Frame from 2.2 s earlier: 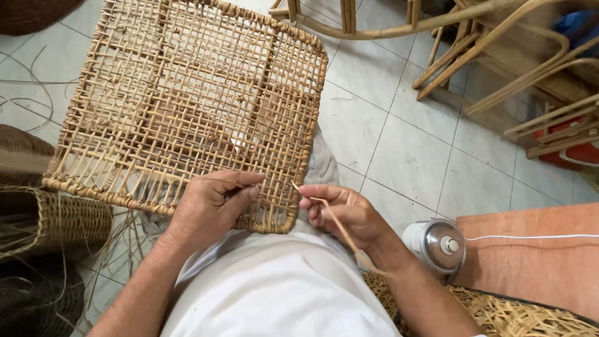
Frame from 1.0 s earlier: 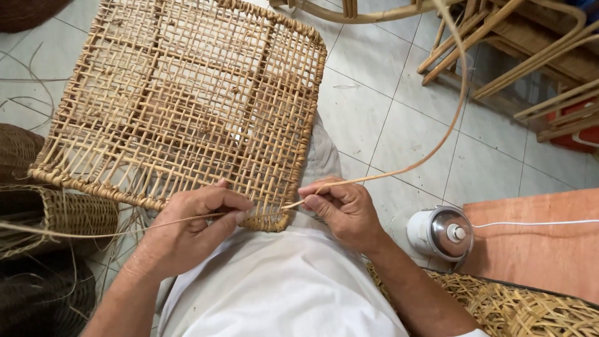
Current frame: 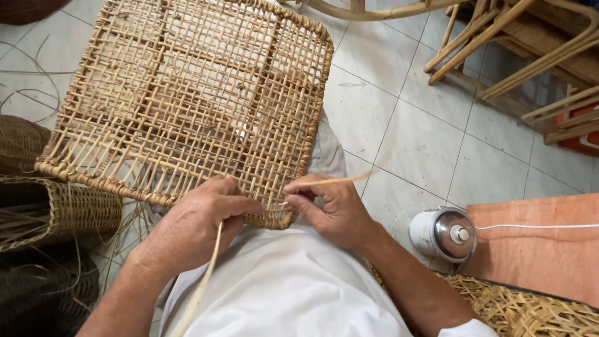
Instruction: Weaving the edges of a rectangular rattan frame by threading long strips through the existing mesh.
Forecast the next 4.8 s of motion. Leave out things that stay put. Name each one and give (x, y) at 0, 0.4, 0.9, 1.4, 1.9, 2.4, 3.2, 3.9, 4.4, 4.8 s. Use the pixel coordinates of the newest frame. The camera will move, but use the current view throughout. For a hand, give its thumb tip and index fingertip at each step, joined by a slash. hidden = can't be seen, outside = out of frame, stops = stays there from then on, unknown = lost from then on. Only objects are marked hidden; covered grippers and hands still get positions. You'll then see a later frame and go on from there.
rectangular woven rattan frame: (190, 106) (198, 100) (199, 97) (201, 99) (203, 99) (198, 97) (197, 92) stops
long thin rattan strip: (360, 176) (427, 210) (425, 202) (423, 193) (419, 178) (407, 197) (360, 216) (396, 259) (317, 207) (353, 218)
left hand: (242, 222)/(259, 211) (250, 219)/(275, 211) (254, 212)/(260, 218) (254, 213)/(258, 219) (255, 212)/(257, 217) (246, 202)/(262, 190) (249, 206)/(265, 184) (218, 197)/(216, 200) (81, 187)/(114, 165) (265, 218)/(275, 208)
right hand: (293, 203)/(285, 192) (303, 209)/(300, 204) (302, 210)/(300, 205) (309, 211)/(304, 210) (306, 208)/(300, 210) (289, 208)/(283, 209) (288, 200)/(287, 189) (287, 204)/(287, 192) (289, 205)/(287, 194) (286, 209)/(287, 195)

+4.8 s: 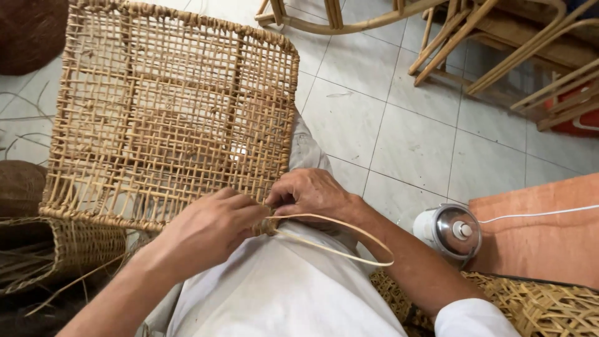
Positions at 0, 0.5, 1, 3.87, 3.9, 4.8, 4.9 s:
rectangular woven rattan frame: (174, 118) (176, 117) (175, 116) (175, 117) (176, 118) (187, 122) (191, 122)
long thin rattan strip: (342, 223) (340, 219) (335, 221) (160, 221) (159, 222) (124, 232) (128, 231)
left hand: (252, 232)/(262, 221) (272, 226)/(286, 206) (280, 224)/(269, 215) (88, 227)/(84, 192) (88, 227)/(84, 192) (229, 209)/(220, 208) (233, 204)/(222, 206)
right hand: (274, 221)/(274, 207) (275, 212)/(290, 200) (275, 212)/(272, 188) (274, 217)/(273, 191) (275, 215)/(273, 189) (302, 218)/(285, 194) (299, 208)/(279, 199)

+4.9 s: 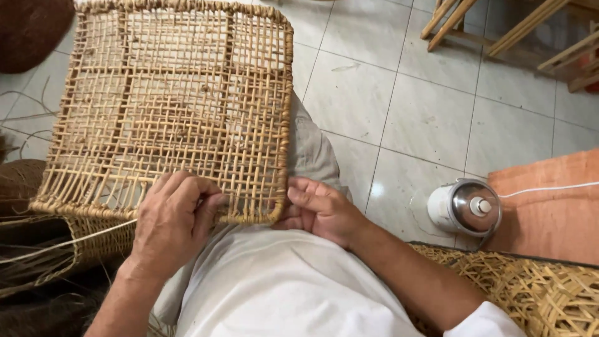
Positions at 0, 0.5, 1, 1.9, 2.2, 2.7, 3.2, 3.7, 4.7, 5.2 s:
rectangular woven rattan frame: (172, 112) (177, 102) (179, 113) (193, 120) (182, 116) (181, 113) (186, 111) (185, 110) (191, 112) (195, 108)
long thin rattan strip: (117, 227) (257, 200) (123, 220) (137, 227) (133, 223) (128, 223) (129, 221) (128, 220) (98, 221) (103, 213)
left hand: (224, 194)/(212, 197) (239, 208)/(231, 208) (236, 208)/(230, 213) (262, 223)/(254, 224) (250, 214)/(250, 210) (248, 196)/(241, 199) (252, 194)/(246, 197) (251, 184)/(245, 185) (222, 191)/(218, 189) (222, 185)/(215, 183)
right hand: (292, 196)/(273, 186) (301, 192)/(295, 180) (304, 209)/(291, 187) (307, 208)/(300, 196) (332, 187)/(328, 173) (287, 195)/(287, 188) (288, 192)/(290, 189) (284, 185)/(284, 176) (272, 184)/(282, 176) (261, 180)/(273, 172)

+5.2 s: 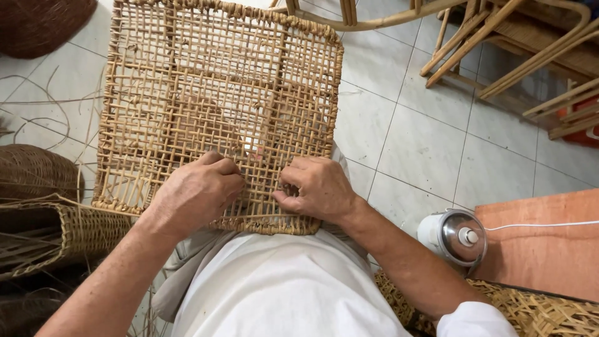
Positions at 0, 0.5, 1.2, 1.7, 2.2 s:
rectangular woven rattan frame: (220, 116) (213, 118) (211, 118) (212, 115) (207, 117)
long thin rattan strip: (117, 212) (137, 220) (139, 223) (141, 221) (132, 239)
left hand: (236, 194)/(229, 191) (262, 211)/(262, 204) (258, 205)/(255, 204) (261, 204)/(254, 205) (269, 230)/(263, 222)
right hand: (276, 192)/(287, 186) (304, 205)/(294, 195) (286, 204)/(299, 196) (295, 198)/(296, 197) (316, 195)/(312, 190)

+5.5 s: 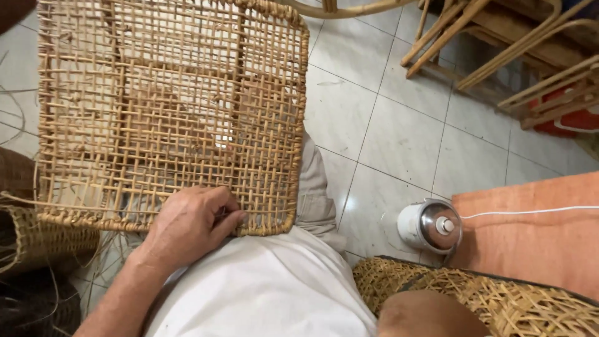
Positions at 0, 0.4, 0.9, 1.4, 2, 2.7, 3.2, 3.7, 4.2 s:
rectangular woven rattan frame: (172, 112) (190, 114) (190, 110) (190, 110) (190, 110) (190, 110) (191, 115) (204, 111) (204, 111)
long thin rattan strip: (122, 211) (126, 212) (126, 205) (126, 205) (126, 205) (86, 196) (180, 199) (135, 136) (280, 162)
left hand: (246, 220)/(235, 214) (254, 221)/(244, 222) (277, 226)/(290, 209) (309, 202)/(302, 194) (293, 192)/(289, 196) (176, 217)/(182, 196) (137, 199)/(135, 190) (99, 167)/(89, 156) (174, 162)/(180, 148)
right hand: (470, 330)/outside (313, 242)/(318, 255) (299, 213)/(282, 201) (309, 195)/(288, 171) (321, 232)/(294, 212) (347, 194)/(348, 202) (304, 209)/(295, 202) (329, 165)/(307, 151) (382, 176)/(357, 195)

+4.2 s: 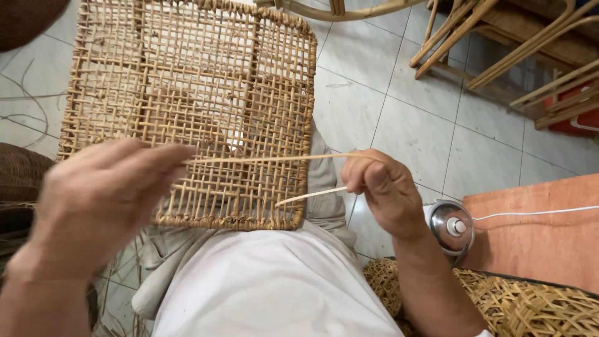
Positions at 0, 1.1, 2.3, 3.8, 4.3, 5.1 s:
long thin rattan strip: (271, 159) (349, 204) (270, 170) (412, 208) (422, 176) (428, 140)
left hand: (171, 165)/(177, 151) (139, 142)/(145, 135) (210, 176)/(209, 172) (249, 217)/(257, 199) (251, 212)/(257, 198) (268, 225)/(263, 220)
right hand: (374, 169)/(351, 189) (378, 161)/(381, 161) (328, 179)/(321, 176) (292, 205)/(289, 202) (307, 190)/(307, 187) (306, 186)/(302, 184)

